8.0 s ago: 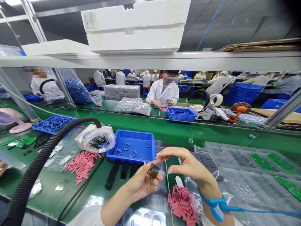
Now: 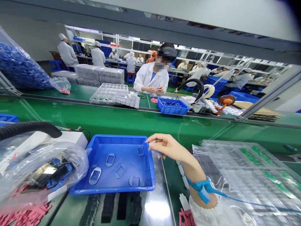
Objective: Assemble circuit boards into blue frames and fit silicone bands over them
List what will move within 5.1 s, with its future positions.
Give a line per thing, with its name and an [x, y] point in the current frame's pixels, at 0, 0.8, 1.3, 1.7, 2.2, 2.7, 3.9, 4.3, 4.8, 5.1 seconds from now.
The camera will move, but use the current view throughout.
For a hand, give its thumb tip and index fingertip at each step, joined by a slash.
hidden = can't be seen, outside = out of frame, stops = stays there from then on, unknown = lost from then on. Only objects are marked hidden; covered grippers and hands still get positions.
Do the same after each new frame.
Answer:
right hand: [148, 144]/[148, 143] [162, 140]/[163, 138] [171, 156]/[169, 152] unknown

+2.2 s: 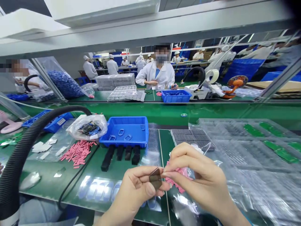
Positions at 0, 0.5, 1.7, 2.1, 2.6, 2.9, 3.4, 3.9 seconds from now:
dark rectangular LCD glass: [156, 179] [148, 212] [146, 225] outside outside outside outside outside
left hand: [155, 187]/[164, 172] outside/[160, 197] outside/[157, 220] outside outside outside outside outside
right hand: [165, 170]/[166, 174] [159, 197]/[156, 205] outside/[143, 210] outside outside outside outside [177, 225]/outside

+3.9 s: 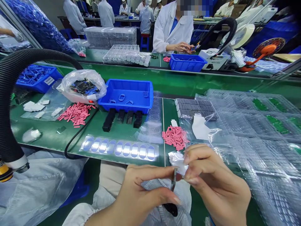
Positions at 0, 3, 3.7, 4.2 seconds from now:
dark rectangular LCD glass: [174, 179] hidden [167, 165] [154, 169]
blue plastic frame: [122, 97] [135, 98] [160, 164] [155, 169]
left hand: [190, 201]/[187, 173] [134, 88]/[138, 98] [157, 172]/[157, 150] [152, 180]/[149, 158]

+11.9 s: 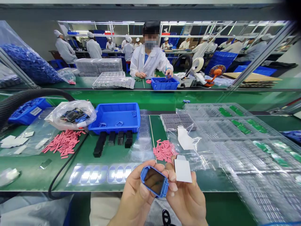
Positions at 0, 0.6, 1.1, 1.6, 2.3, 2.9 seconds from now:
dark rectangular LCD glass: [154, 181] [148, 181] [147, 183] [152, 184] [153, 179] hidden
blue plastic frame: [154, 181] [148, 181] [147, 183] [152, 184] [154, 179] [148, 177]
white backlight sheet: [182, 169] [176, 169] [174, 169] [178, 170] [163, 184] [149, 176]
left hand: [146, 185]/[151, 163] [140, 187]/[145, 163] [140, 188]/[144, 166] [145, 193]/[148, 168] [153, 190]/[152, 167] [145, 179]/[148, 167]
right hand: [192, 173]/[176, 169] [185, 173]/[168, 167] [183, 171]/[168, 176] [187, 173]/[170, 174] [170, 196]/[168, 185] [151, 199]/[151, 175]

